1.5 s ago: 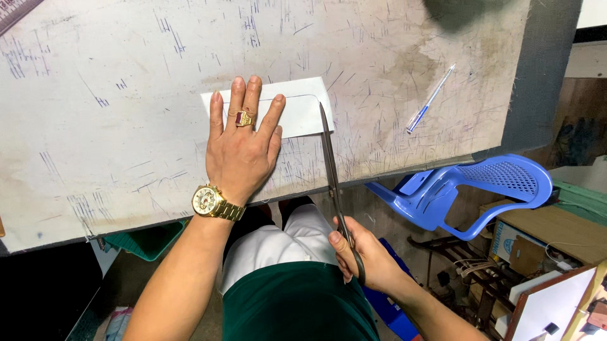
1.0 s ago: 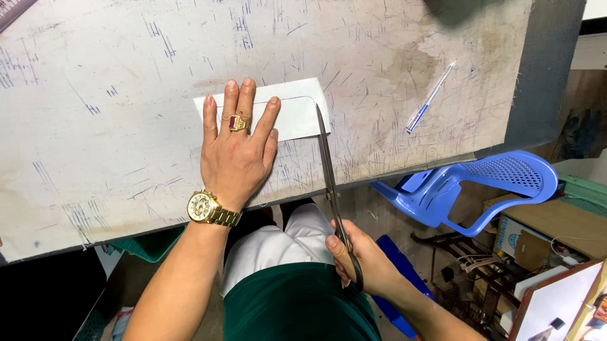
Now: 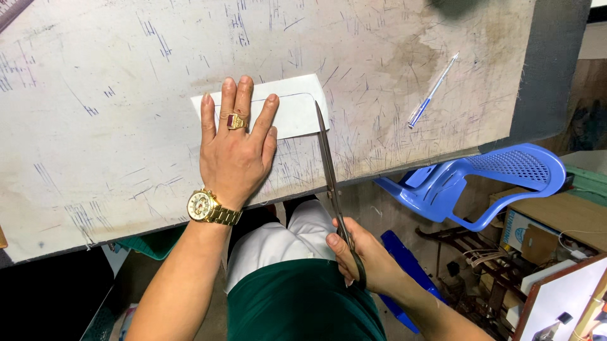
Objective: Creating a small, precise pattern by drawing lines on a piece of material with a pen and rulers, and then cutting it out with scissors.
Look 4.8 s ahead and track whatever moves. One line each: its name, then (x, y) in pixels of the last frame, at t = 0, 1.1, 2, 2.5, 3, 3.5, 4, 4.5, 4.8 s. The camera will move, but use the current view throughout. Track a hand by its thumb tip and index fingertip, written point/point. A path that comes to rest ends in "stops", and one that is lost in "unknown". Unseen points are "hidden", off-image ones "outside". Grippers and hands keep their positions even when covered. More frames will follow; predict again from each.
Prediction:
large black tailor scissors: (333, 193) (333, 193) (334, 191) (332, 186) (334, 186) (336, 186) (339, 186) (343, 184) (347, 183)
right hand: (326, 237)/(325, 234) (327, 237)/(328, 238) (327, 234)/(328, 234) (322, 230)/(326, 230) (326, 231)/(329, 229) (331, 232)/(332, 230) (336, 232)/(335, 229) (345, 230)/(347, 228) (350, 228)/(353, 229)

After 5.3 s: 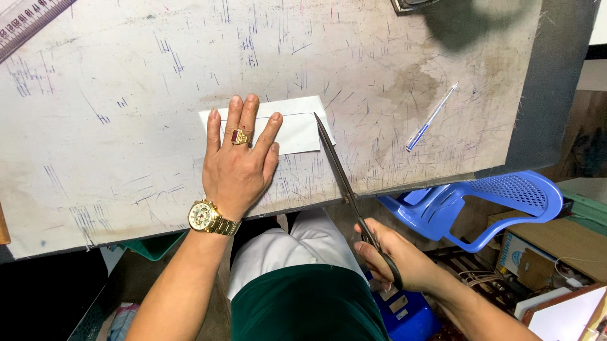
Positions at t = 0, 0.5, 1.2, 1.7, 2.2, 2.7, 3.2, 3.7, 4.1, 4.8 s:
large black tailor scissors: (351, 199) (358, 194) (369, 188) (364, 174) (365, 168) (366, 168) (369, 163) (376, 157) (381, 150) (387, 134)
left hand: (275, 141)/(280, 112) (274, 142)/(280, 112) (271, 143)/(272, 115) (285, 149)/(263, 130) (284, 146)/(262, 127) (284, 146)/(263, 127) (284, 146)/(263, 125) (285, 145)/(262, 125) (286, 145)/(263, 125) (289, 141)/(260, 128)
right hand: (353, 243)/(354, 242) (368, 240)/(367, 239) (381, 235)/(383, 233) (380, 219)/(377, 214) (383, 213)/(378, 206) (383, 213)/(377, 206) (390, 208)/(388, 202) (400, 198)/(396, 192) (410, 189)/(403, 185) (424, 169)/(423, 166)

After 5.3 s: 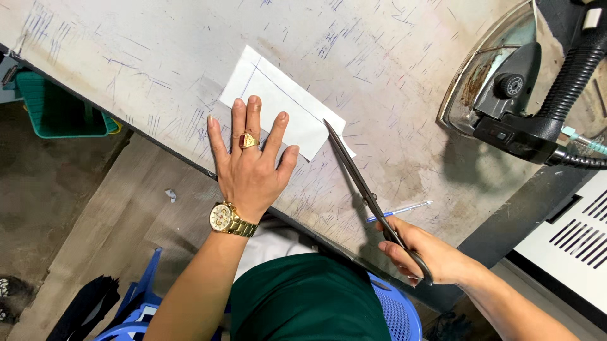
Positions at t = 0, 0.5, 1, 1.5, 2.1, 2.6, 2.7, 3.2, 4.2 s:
large black tailor scissors: (369, 199) (376, 192) (384, 184) (382, 183) (383, 181) (388, 177) (389, 176) (388, 176) (383, 166)
left hand: (294, 142)/(285, 111) (292, 141)/(284, 112) (295, 142)/(274, 112) (295, 143)/(274, 113) (295, 141)/(274, 112) (294, 142)/(274, 113) (294, 142)/(274, 113) (289, 141)/(259, 112) (291, 141)/(260, 112)
right hand: (381, 246)/(377, 241) (396, 240)/(387, 233) (403, 229)/(401, 224) (399, 227)/(394, 220) (404, 226)/(398, 221) (416, 221)/(408, 215) (417, 221)/(408, 213) (412, 221)/(409, 215) (405, 210)/(401, 202)

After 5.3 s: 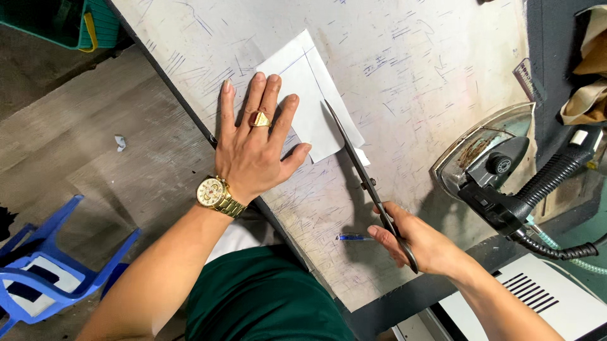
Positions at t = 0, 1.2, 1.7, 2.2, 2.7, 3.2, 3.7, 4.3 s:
large black tailor scissors: (368, 184) (361, 175) (355, 166) (353, 166) (348, 154) (347, 155) (343, 142) (342, 140)
right hand: (370, 231)/(371, 224) (361, 223)/(365, 218) (355, 215)/(356, 205) (352, 216)/(358, 213) (343, 204)/(347, 195) (342, 204)/(347, 196) (336, 193)/(342, 185) (337, 191)/(343, 186)

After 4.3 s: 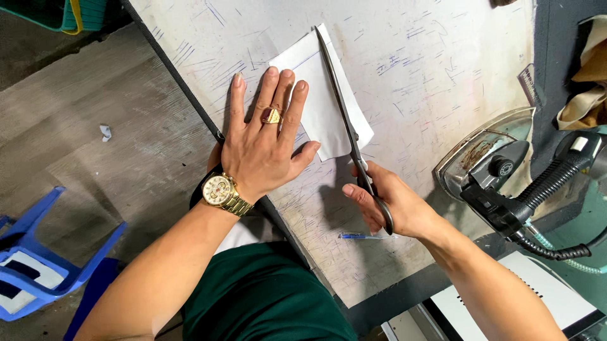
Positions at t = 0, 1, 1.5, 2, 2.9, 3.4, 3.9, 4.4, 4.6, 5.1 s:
large black tailor scissors: (353, 138) (432, 150) (432, 150) (419, 148) (342, 215) (346, 192) stops
white pattern piece: (312, 96) (316, 91) (341, 115) (341, 93) (330, 88) (333, 88) stops
left hand: (318, 136)/(303, 85) outside (313, 93)/(332, 44) (295, 95)/(323, 72) (286, 83)/(310, 64) (290, 81)/(311, 63) (291, 81)/(313, 62) stops
right hand: (345, 189)/(350, 184) (329, 111)/(358, 94) (356, 115)/(366, 132) (378, 201)/(393, 190) (305, 262)/(287, 260) (303, 234)/(288, 235) (304, 232)/(287, 230) (302, 231)/(287, 232) (303, 231)/(287, 228) (301, 231)/(292, 239)

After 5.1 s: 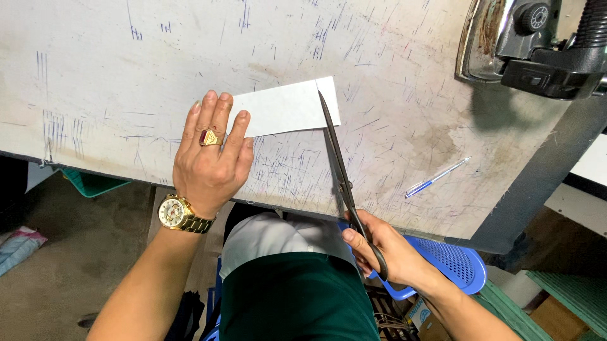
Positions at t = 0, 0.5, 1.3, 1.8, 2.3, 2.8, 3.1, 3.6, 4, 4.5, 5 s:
large black tailor scissors: (345, 187) (346, 181) (369, 178) (363, 210) (334, 206) (323, 203) (321, 202) (346, 205) (472, 219) (545, 173) (589, 166)
white pattern piece: (279, 109) (278, 109) (271, 111) (233, 115) (235, 114) (235, 113) (234, 114) (238, 116) (235, 121) (235, 121) (243, 113)
small white offcut strip: hidden (329, 100) (362, 97) (363, 98) (363, 98) (363, 98) (363, 98) (363, 98) (363, 98) hidden hidden
left hand: (247, 133)/(248, 112) (249, 134)/(247, 111) (254, 127)/(236, 81) (233, 150)/(246, 130) (258, 142)/(262, 113) (259, 140)/(262, 112) (260, 140)/(263, 113) (258, 140)/(262, 115) (358, 187)/(375, 163) (212, 255)/(215, 244) (218, 114)/(210, 77)
right hand: (342, 233)/(345, 237) (344, 230)/(346, 234) (356, 224)/(356, 224) (362, 256)/(362, 256) (341, 255)/(345, 260) (318, 249)/(326, 250) (315, 248)/(322, 248) (336, 254)/(336, 244) (443, 241)/(443, 247) (508, 198)/(521, 193) (558, 54)/(589, 44)

